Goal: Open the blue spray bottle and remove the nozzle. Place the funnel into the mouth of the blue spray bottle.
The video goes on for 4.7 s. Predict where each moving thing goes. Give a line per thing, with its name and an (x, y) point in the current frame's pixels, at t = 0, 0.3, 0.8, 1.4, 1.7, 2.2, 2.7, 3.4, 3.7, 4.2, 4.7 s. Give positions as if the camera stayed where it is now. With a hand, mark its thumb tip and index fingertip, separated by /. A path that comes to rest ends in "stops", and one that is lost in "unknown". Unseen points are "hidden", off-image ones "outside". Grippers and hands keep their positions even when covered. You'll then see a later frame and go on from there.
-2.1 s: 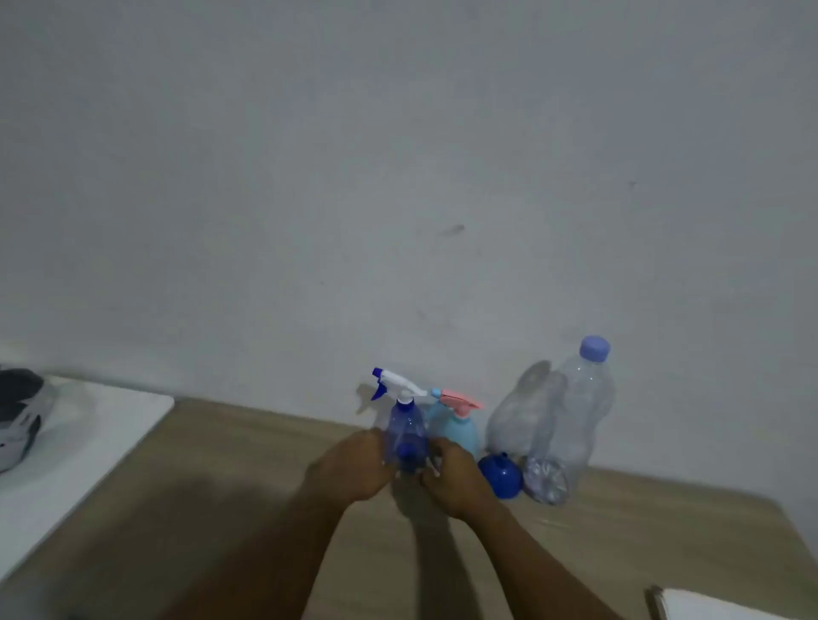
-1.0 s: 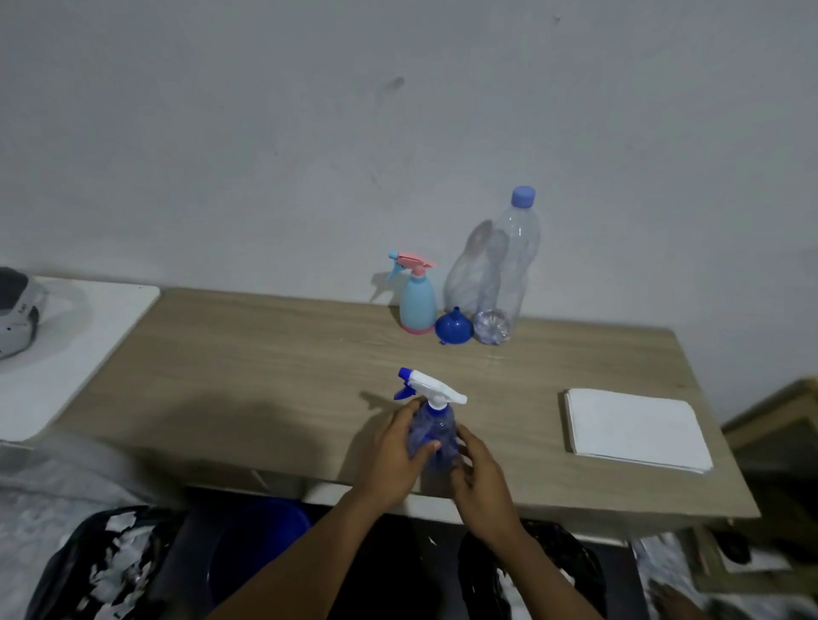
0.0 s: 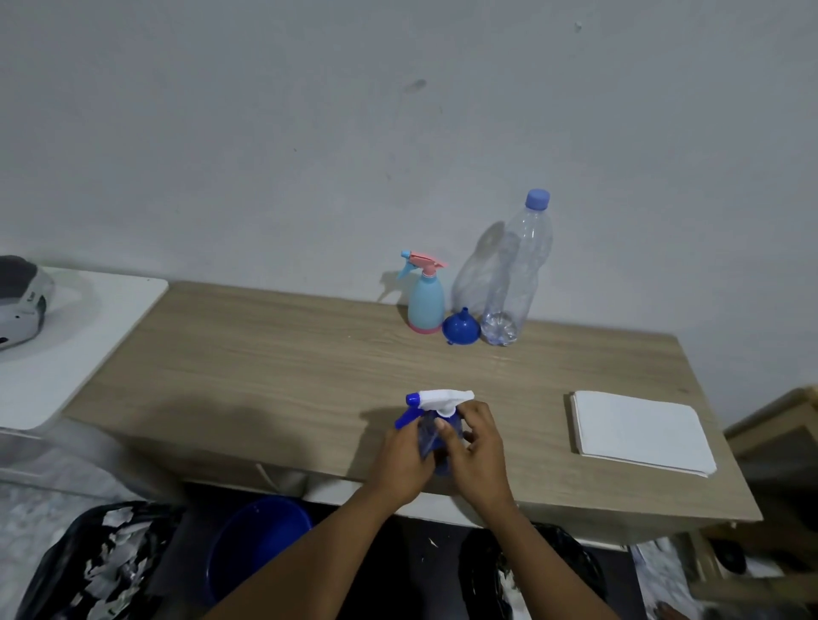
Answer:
translucent blue spray bottle: (436, 437) (435, 436) (435, 435) (439, 431) (440, 434) (439, 433) (439, 432) (431, 409) (429, 403) (429, 409) (431, 415)
white and blue spray nozzle: (437, 401) (437, 401) (438, 403) (440, 401) (487, 334) (501, 361) (488, 382) stops
blue funnel: (461, 329) (461, 329) (461, 329) (461, 329) (461, 329) (461, 329) (461, 329) (458, 324) (455, 330) (452, 357) (479, 401)
left hand: (432, 445)/(441, 431) (433, 445)/(441, 428) (431, 443)/(436, 431) (434, 442)/(438, 415) (442, 444)/(435, 406) (447, 444)/(432, 402) (446, 446)/(433, 400) (444, 423)/(428, 381) (445, 414)/(425, 378) (440, 422)/(425, 382) (440, 428)/(424, 389)
right hand: (438, 420)/(439, 408) (434, 416)/(447, 407) (446, 421)/(446, 404) (439, 418)/(442, 397) (467, 350)/(470, 338) (496, 377)/(503, 393) (485, 389)/(500, 394) (452, 320)/(461, 319) (459, 321)/(462, 325) (458, 347)/(466, 342) (493, 374)/(487, 391)

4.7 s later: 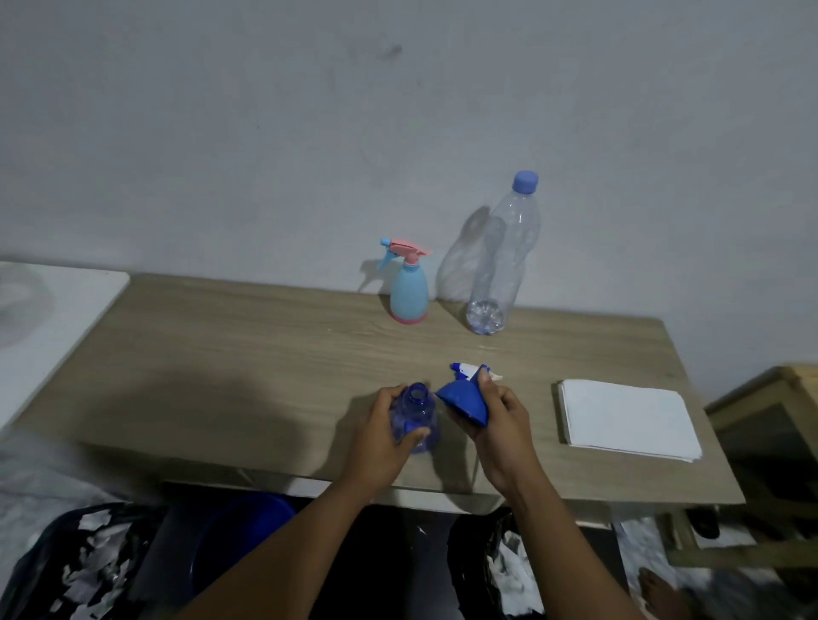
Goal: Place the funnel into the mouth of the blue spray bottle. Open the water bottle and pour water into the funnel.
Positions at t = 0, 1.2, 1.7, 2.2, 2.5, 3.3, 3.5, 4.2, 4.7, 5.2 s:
translucent blue spray bottle: (415, 415) (413, 425) (409, 425) (411, 434) (410, 435) (419, 428) stops
blue funnel: (465, 398) (462, 407) (454, 390) (418, 382) (413, 379) (421, 384) stops
large clear water bottle: (504, 258) (504, 258) (504, 258) (504, 258) (504, 258) (504, 258) (504, 258) (556, 275) (546, 371) (540, 379)
blue bottle cap: (525, 182) (525, 182) (525, 182) (525, 182) (525, 182) (525, 182) (525, 182) (600, 191) (585, 301) (579, 309)
left hand: (425, 428)/(408, 388) (421, 434)/(408, 396) (420, 432)/(408, 396) (413, 434)/(407, 409) (414, 436)/(415, 400) (378, 319)/(351, 280) (462, 235)/(440, 208) (593, 240)/(572, 196) (592, 352)/(565, 301) (584, 373)/(555, 309)
right hand: (480, 373)/(474, 389) (443, 413)/(475, 405) (418, 411)/(464, 368) (388, 407)/(417, 342) (383, 399)/(425, 336) (514, 294)/(534, 276) (519, 241)/(548, 218) (591, 280)/(627, 223) (589, 384)/(613, 329) (609, 328)/(605, 313)

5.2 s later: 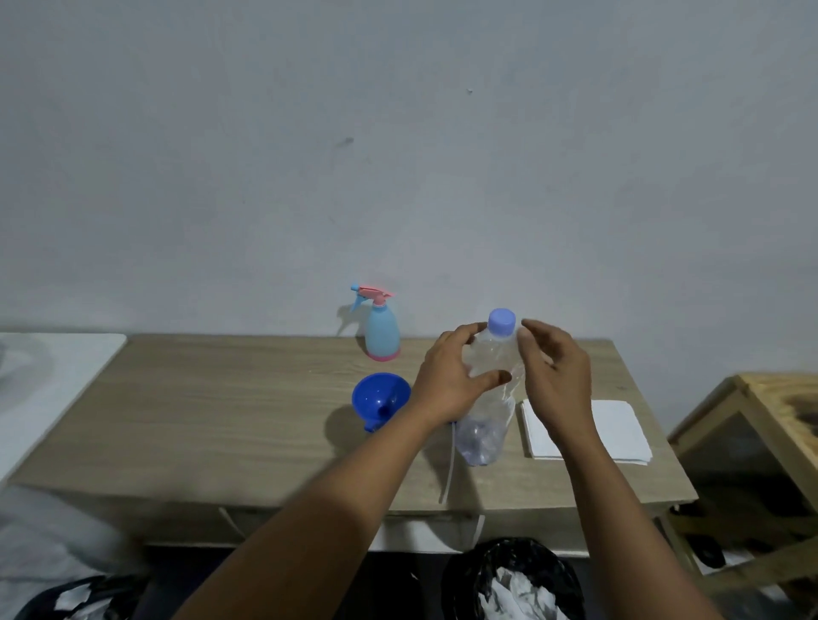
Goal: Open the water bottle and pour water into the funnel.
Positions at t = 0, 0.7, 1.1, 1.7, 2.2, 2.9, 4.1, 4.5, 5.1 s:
large clear water bottle: (489, 390) (490, 395) (486, 393) (487, 392) (491, 386) (491, 385) (507, 447) (531, 435) (535, 424)
blue bottle cap: (501, 321) (503, 320) (496, 319) (500, 317) (519, 436) hidden (510, 470) stops
left hand: (510, 372)/(485, 323) (509, 370)/(482, 327) (505, 369)/(478, 325) (504, 370)/(479, 322) (504, 372)/(480, 322) (512, 374)/(483, 328) (403, 420)/(376, 389) stops
right hand: (521, 332)/(521, 322) (483, 319)/(507, 309) (481, 321)/(499, 305) (503, 318)/(495, 302) (511, 432)/(520, 431) (473, 409)/(526, 370) (456, 443)/(447, 370) (466, 437)/(446, 368) (460, 431)/(440, 360)

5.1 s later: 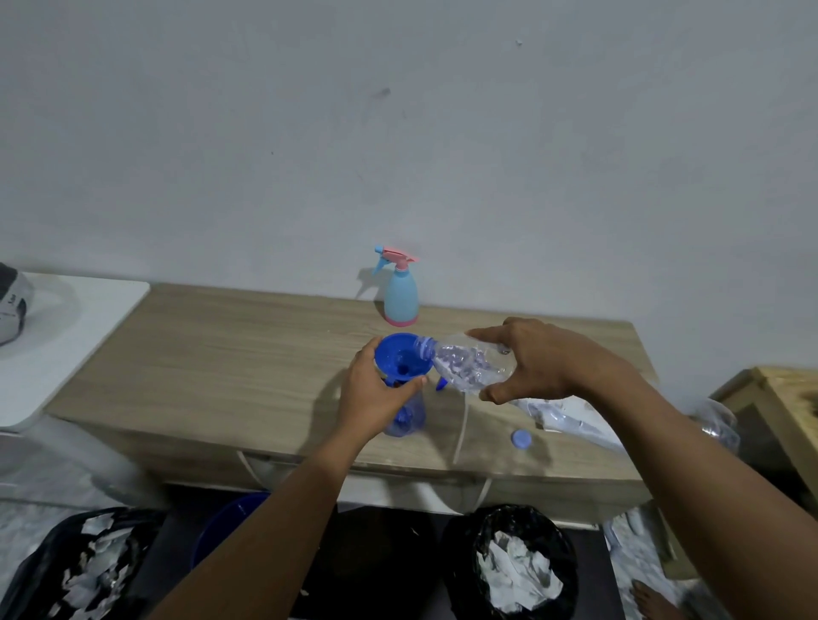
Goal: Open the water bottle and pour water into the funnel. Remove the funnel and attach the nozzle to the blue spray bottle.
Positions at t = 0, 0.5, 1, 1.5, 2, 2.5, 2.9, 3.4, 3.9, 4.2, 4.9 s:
translucent blue spray bottle: (406, 413) (406, 413) (406, 413) (406, 413) (406, 413) (408, 411) (396, 396) (359, 390) (358, 389) (358, 387) (368, 388)
white and blue spray nozzle: (451, 378) (451, 378) (451, 378) (451, 378) (451, 378) (451, 378) (451, 378) (451, 378) (449, 358) (445, 367) (412, 272)
blue funnel: (401, 358) (402, 357) (404, 356) (405, 356) (403, 357) (406, 354) (420, 330) (401, 412) (388, 410) stops
large clear water bottle: (556, 392) (557, 392) (533, 386) (526, 345) stops
left hand: (425, 379)/(402, 348) (428, 377)/(395, 339) (427, 375)/(393, 338) (429, 377)/(395, 338) (420, 396)/(379, 351) (413, 395)/(401, 381) (401, 396)/(390, 371) (367, 390)/(353, 366) (366, 390)/(352, 365) (366, 390)/(353, 365) (381, 393)/(366, 368)
right hand: (482, 393)/(465, 324) (484, 394)/(466, 326) (499, 374)/(511, 308) (509, 350)/(561, 306) (484, 382)/(522, 350) (396, 378)/(420, 313) (401, 351)/(452, 301) (392, 438)/(412, 389) (437, 375)/(447, 370) (453, 386)/(454, 385) (417, 315)/(424, 293)

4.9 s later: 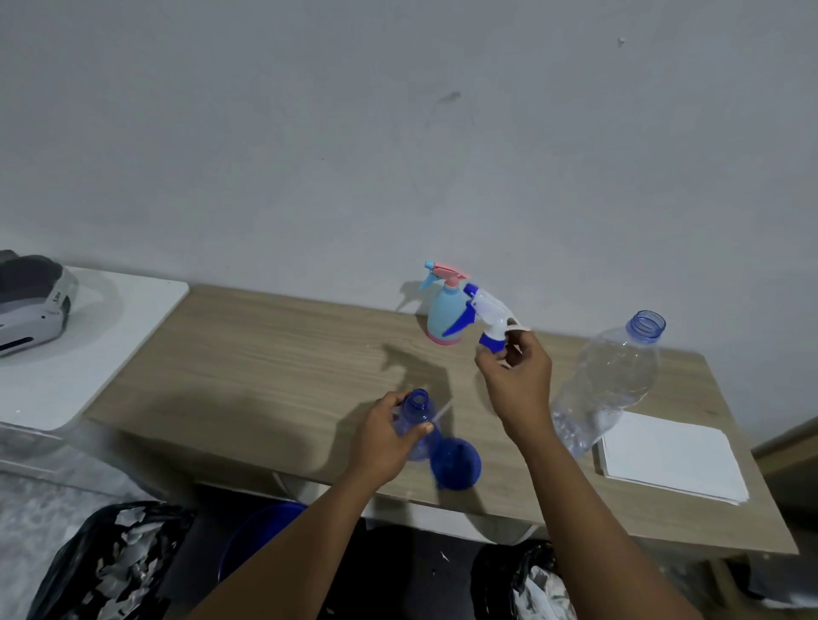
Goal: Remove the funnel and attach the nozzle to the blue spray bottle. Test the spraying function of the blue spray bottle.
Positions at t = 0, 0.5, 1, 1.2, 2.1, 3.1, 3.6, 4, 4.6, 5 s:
translucent blue spray bottle: (418, 424) (421, 424) (414, 424) (413, 426) (416, 428) (415, 430) (416, 429) (414, 426) (401, 430) (389, 467)
white and blue spray nozzle: (488, 312) (447, 303) (409, 378) (410, 380) (427, 377) (426, 378) (427, 379) (425, 377) (429, 378) (412, 373)
left hand: (430, 429)/(414, 398) (437, 427)/(417, 398) (413, 434)/(422, 398) (414, 434)/(420, 398) (413, 433)/(417, 408) (412, 431)/(414, 406) (415, 427)/(419, 402) (412, 426)/(412, 396) (344, 454)/(300, 414) (340, 459)/(298, 418)
right hand: (480, 352)/(490, 328) (445, 343)/(448, 322) (416, 405)/(415, 389) (417, 407)/(420, 386) (410, 406)/(426, 400) (408, 406)/(423, 398) (410, 401)/(421, 396) (410, 400)/(416, 399) (405, 381)/(419, 371) (401, 382)/(391, 372)

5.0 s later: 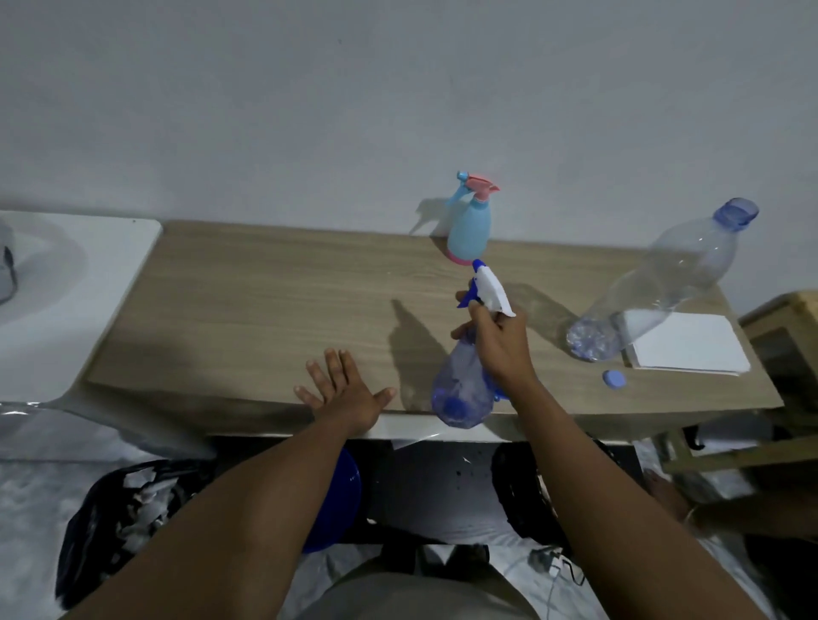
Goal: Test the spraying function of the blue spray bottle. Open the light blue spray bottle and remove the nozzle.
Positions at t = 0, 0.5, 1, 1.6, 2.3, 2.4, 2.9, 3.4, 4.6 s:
translucent blue spray bottle: (464, 385) (492, 459) (512, 472) (455, 321) (405, 235) stops
white and blue spray nozzle: (489, 289) (470, 346) (517, 357) (471, 233) (400, 174) stops
light blue spray bottle with pink nozzle: (469, 225) (469, 225) (469, 225) (469, 225) (469, 225) (469, 225) (469, 225) (472, 221) (444, 367)
left hand: (397, 387)/(340, 354) (398, 386)/(340, 354) (399, 387)/(341, 355) (407, 393)/(348, 335) (402, 393)/(350, 321) (401, 393)/(349, 320) (409, 374)/(352, 310) (477, 249)/(461, 219) (454, 380)/(428, 347)
right hand: (476, 300)/(467, 289) (464, 328)/(451, 363) (508, 342)/(491, 365) (470, 248)/(473, 261) (411, 186)/(410, 177) (410, 186)/(410, 171) (450, 226)/(470, 210) (489, 230)/(496, 214) (463, 394)/(464, 360)

